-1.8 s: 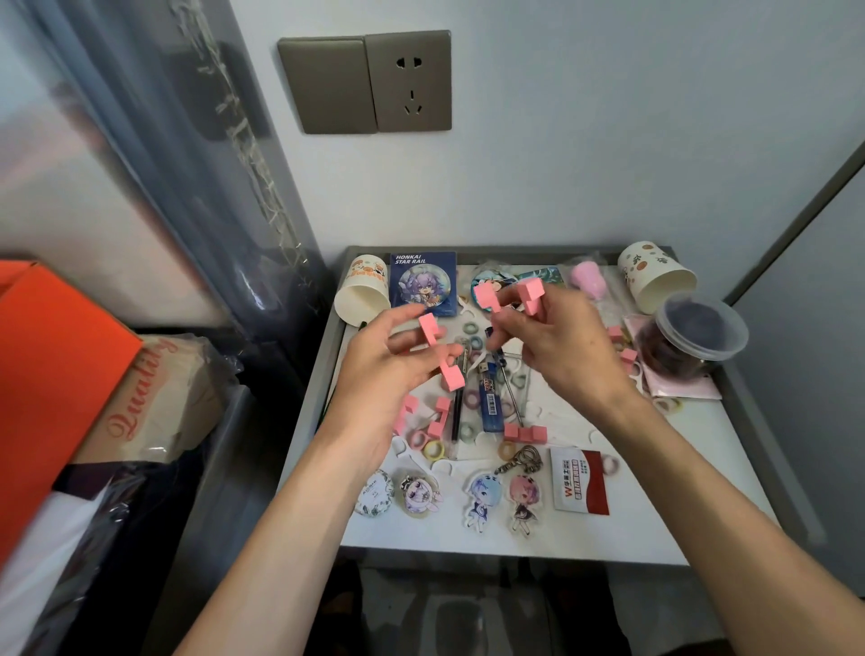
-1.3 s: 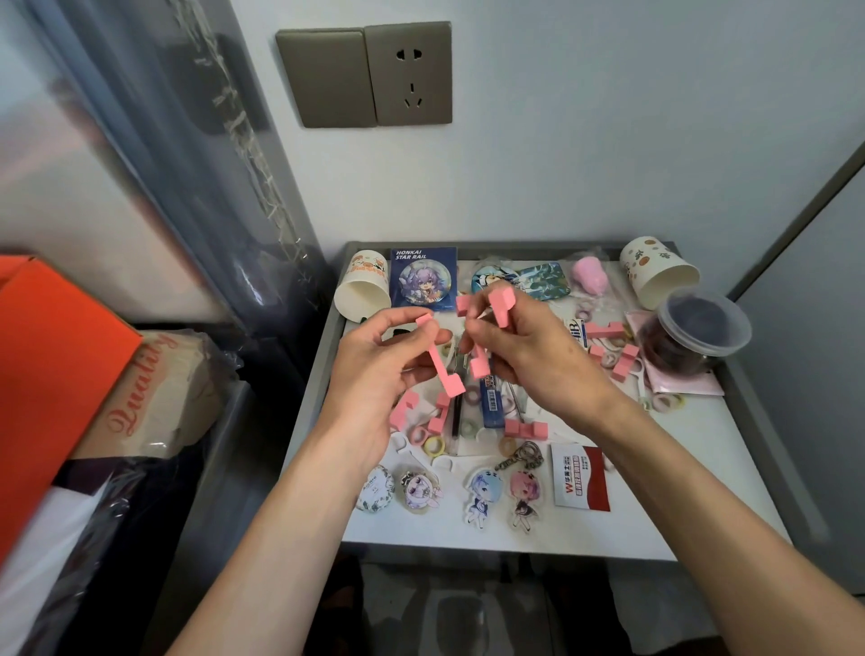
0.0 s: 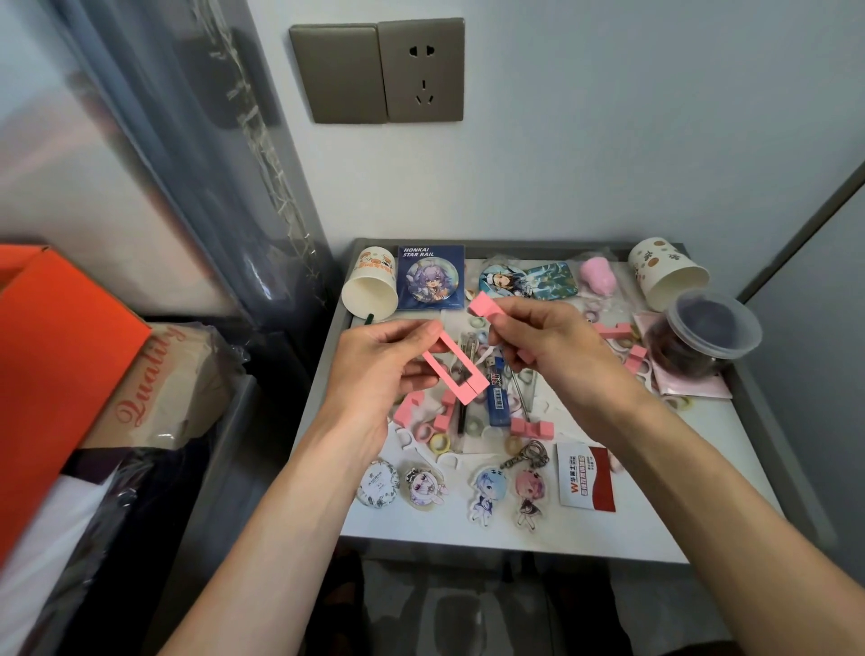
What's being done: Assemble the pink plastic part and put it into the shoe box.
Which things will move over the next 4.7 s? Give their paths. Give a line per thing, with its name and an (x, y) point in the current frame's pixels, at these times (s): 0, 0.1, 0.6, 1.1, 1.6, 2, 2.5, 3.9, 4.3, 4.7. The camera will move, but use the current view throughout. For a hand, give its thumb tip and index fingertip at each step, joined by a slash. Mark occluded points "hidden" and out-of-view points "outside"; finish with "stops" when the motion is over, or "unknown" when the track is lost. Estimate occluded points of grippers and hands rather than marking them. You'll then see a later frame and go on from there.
long pink notched piece: (445, 376) (447, 377) (448, 373) (442, 374) (435, 355) (425, 351) (419, 347) outside outside outside
long pink notched piece: (461, 356) (463, 356) (454, 347) (448, 348) (439, 330) (431, 329) (425, 325) outside outside outside
long pink notched piece: (488, 310) (483, 314) (456, 324) (460, 334) (444, 315) (436, 312) (430, 308) outside outside outside
left hand: (439, 329)/(444, 327) (442, 330)/(446, 327) (434, 327)/(439, 323) (429, 326)/(439, 329) (415, 310)/(425, 322) (404, 308)/(416, 317) (398, 304)/(410, 314) outside outside outside
right hand: (494, 316)/(472, 318) (490, 320)/(468, 311) (456, 343)/(445, 313) (456, 366)/(438, 314) (468, 330)/(465, 317) (446, 347)/(453, 307) (442, 343)/(449, 299) outside outside outside

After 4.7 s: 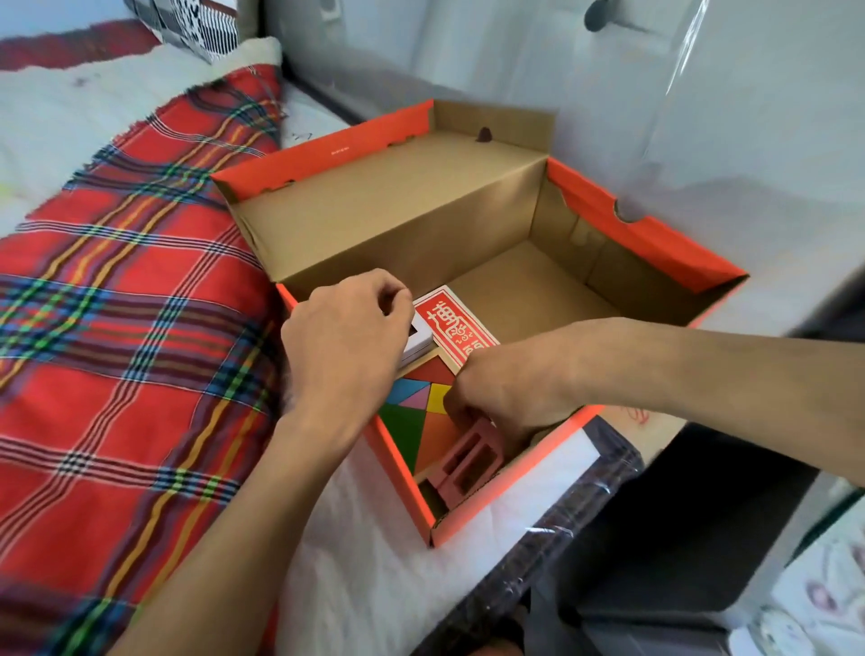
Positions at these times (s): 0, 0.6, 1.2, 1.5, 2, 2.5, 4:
long pink notched piece: (478, 477) (475, 495) hidden hidden hidden hidden hidden
left hand: (400, 276)/(401, 293) (399, 276)/(401, 293) (423, 285)/(424, 295) (701, 382)/(709, 380) outside outside outside
right hand: (475, 446)/(470, 435) (476, 441)/(471, 436) (519, 374)/(493, 385) outside/(826, 487) outside outside outside

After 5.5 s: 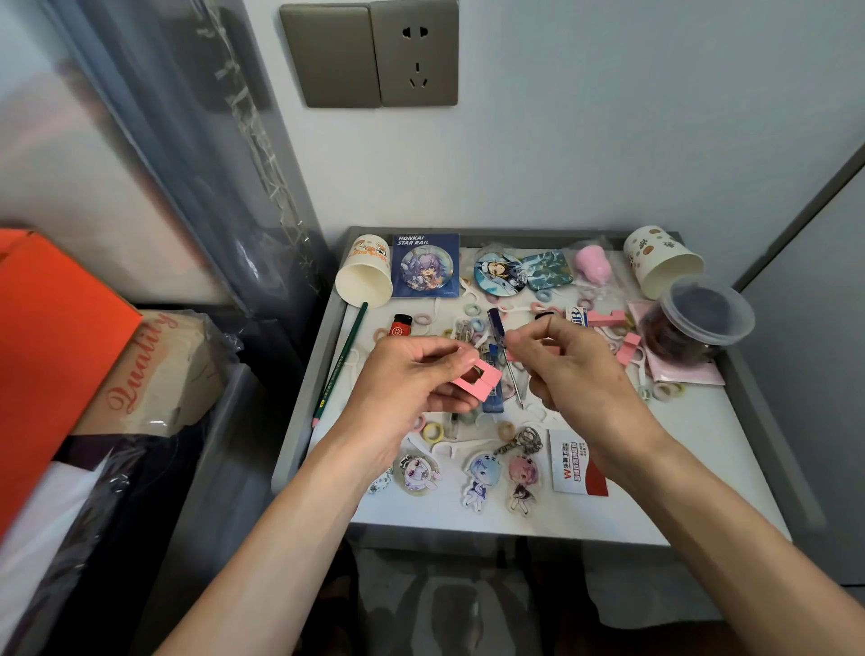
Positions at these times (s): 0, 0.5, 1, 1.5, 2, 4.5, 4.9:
short pink notched piece: (470, 387) (476, 393) (466, 388) (464, 388) (455, 387) (4, 546) (4, 550)
short pink notched piece: (482, 372) (486, 376) (476, 369) (474, 369) (464, 366) outside outside
short pink notched piece: (515, 352) (476, 349) (482, 352) (474, 351) (466, 349) outside outside
left hand: (473, 359)/(480, 357) (477, 362)/(484, 358) (469, 352)/(477, 359) (466, 358)/(474, 358) (458, 349)/(464, 356) outside outside
right hand: (509, 331)/(504, 351) (488, 357)/(478, 337) (483, 371)/(483, 348) (478, 373)/(478, 357) (465, 374)/(467, 352) outside outside

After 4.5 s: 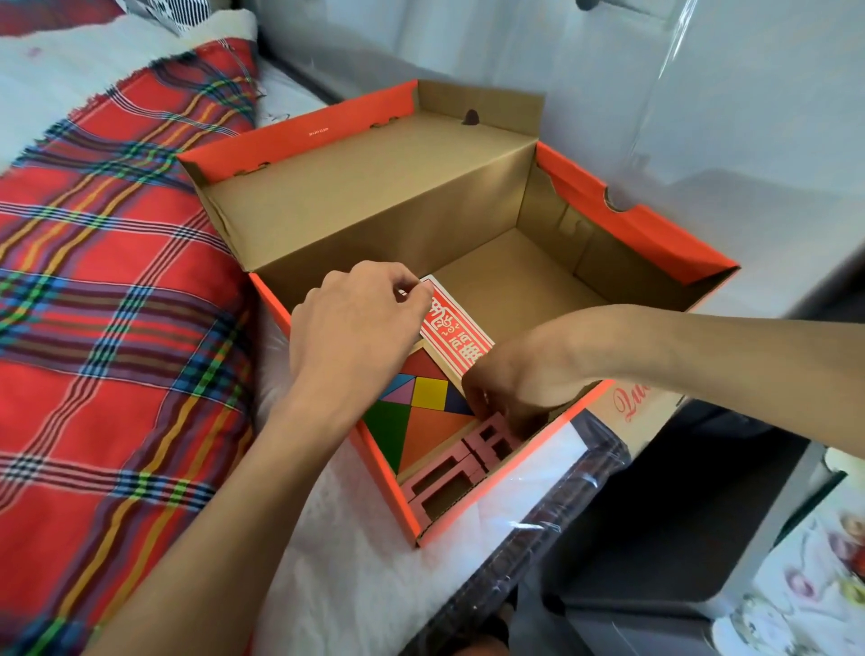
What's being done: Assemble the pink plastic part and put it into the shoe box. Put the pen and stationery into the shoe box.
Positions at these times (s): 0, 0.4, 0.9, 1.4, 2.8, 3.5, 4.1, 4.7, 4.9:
green pencil: (823, 527) (823, 527) (823, 527) (823, 527) outside outside outside outside outside
left hand: (432, 271)/(416, 284) (433, 273)/(415, 285) (589, 314)/(590, 323) outside outside outside outside outside outside
right hand: (495, 420)/(483, 414) (500, 422)/(485, 416) (729, 377)/(680, 367) outside outside outside outside outside outside

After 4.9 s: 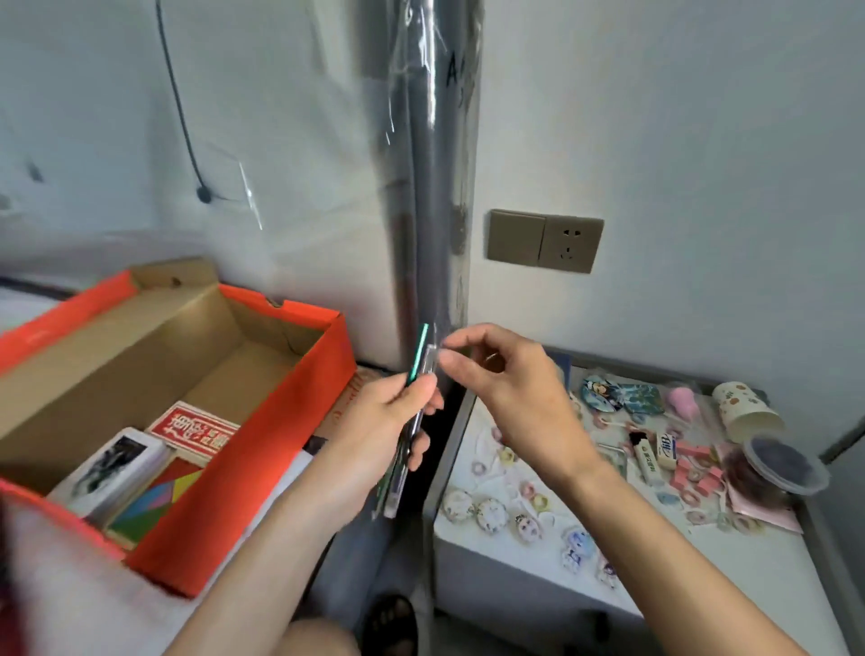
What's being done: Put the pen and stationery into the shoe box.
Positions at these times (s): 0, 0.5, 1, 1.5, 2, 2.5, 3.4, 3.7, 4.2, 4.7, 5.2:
green pencil: (404, 413) (252, 321) (196, 345) (215, 435) (202, 449) stops
black pen with clear cap: (409, 433) (235, 371) (68, 416) (55, 420) (60, 422) (82, 414) (202, 440) (200, 448) stops
metal compass with dark blue cap: hidden hidden hidden hidden hidden hidden (44, 413) (56, 416) (79, 410) (178, 420) (172, 428)
left hand: (421, 377)/(430, 406) (220, 378)/(228, 418) (50, 360)/(94, 381) (26, 365)/(76, 382) (30, 369)/(79, 388) (45, 376)/(82, 392) (45, 406)/(12, 366) (54, 405)/(32, 371) (58, 389)/(46, 380) (58, 394)/(62, 383) (68, 401)/(77, 391)
right hand: (427, 352)/(431, 361) (241, 295)/(240, 309) (186, 337)/(165, 347) (192, 433)/(213, 432) (179, 452)/(194, 436) (173, 433)/(182, 423) (178, 441)/(199, 420) (172, 451)/(192, 419) (77, 402)/(94, 411) (173, 427)/(193, 421) (156, 429)/(177, 415)

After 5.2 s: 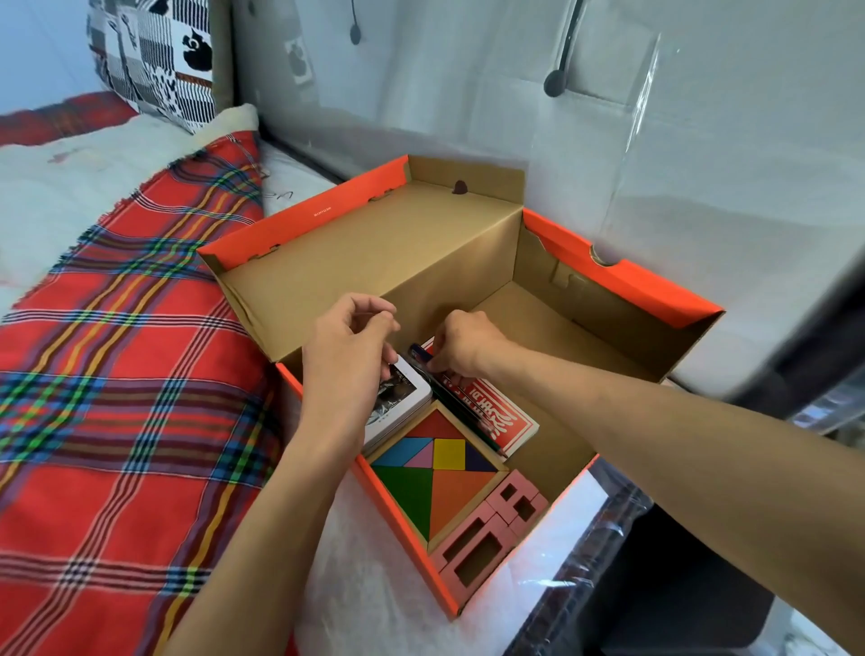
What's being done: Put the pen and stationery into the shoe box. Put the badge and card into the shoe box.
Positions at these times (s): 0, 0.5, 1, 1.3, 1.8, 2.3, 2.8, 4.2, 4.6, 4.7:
metal compass with dark blue cap: (435, 369) (470, 397) (470, 397) hidden hidden hidden hidden hidden hidden hidden
left hand: (383, 319)/(397, 312) (483, 309)/(499, 317) outside outside outside outside outside outside outside outside
right hand: (422, 366)/(439, 354) (560, 349)/(545, 349) outside outside outside outside outside outside outside outside

